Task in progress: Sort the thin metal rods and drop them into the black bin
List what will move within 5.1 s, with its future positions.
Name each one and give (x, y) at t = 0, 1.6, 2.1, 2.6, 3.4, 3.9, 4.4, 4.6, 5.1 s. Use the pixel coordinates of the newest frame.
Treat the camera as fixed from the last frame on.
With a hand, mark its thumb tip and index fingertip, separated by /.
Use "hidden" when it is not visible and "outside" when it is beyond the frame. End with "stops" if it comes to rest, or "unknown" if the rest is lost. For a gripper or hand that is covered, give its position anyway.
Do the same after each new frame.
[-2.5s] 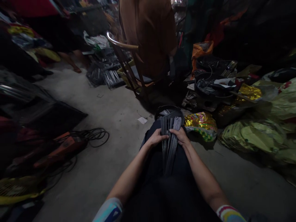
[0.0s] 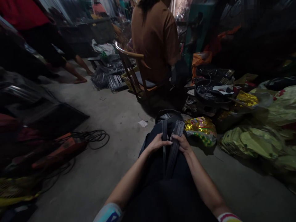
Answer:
bundle of thin metal rods: (175, 147) (167, 119) (168, 120) (173, 122) stops
small bundle of thin metal rods: (165, 146) hidden hidden (161, 135) (166, 142) (167, 143) stops
right hand: (173, 136)/(172, 135) (169, 122)/(169, 121) (167, 123)/(170, 119) (174, 126)/(175, 124) (168, 131)/(169, 135) (168, 133)/(168, 133) (170, 133)/(170, 132) stops

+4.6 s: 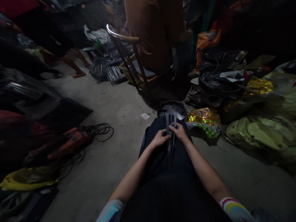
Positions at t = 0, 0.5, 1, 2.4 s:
small bundle of thin metal rods: (171, 136) (170, 136) (170, 136) (160, 129)
left hand: (172, 136)/(173, 133) (172, 136)/(172, 133) (172, 136)/(173, 133) (164, 129)/(162, 129)
right hand: (170, 126)/(170, 126) (171, 126)/(171, 124) (171, 126)/(170, 125) (162, 143)/(162, 133)

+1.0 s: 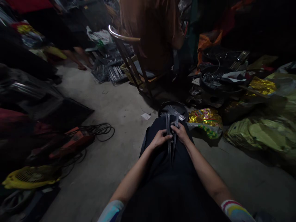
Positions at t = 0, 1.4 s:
small bundle of thin metal rods: (171, 137) (160, 129)
left hand: (173, 136)/(174, 133) (165, 130)/(163, 130)
right hand: (172, 126)/(171, 125) (162, 144)/(163, 134)

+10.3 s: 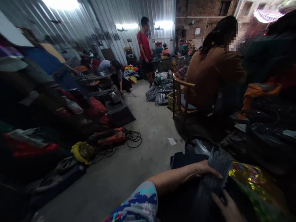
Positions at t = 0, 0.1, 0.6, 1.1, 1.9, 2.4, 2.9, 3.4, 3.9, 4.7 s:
right hand: (214, 192)/(214, 186) (223, 185)/(222, 180) (225, 166)/(225, 170) (227, 167)/(228, 168) (232, 169)/(232, 168) (228, 166)/(228, 167) (226, 165)/(227, 167) (225, 165)/(226, 167) stops

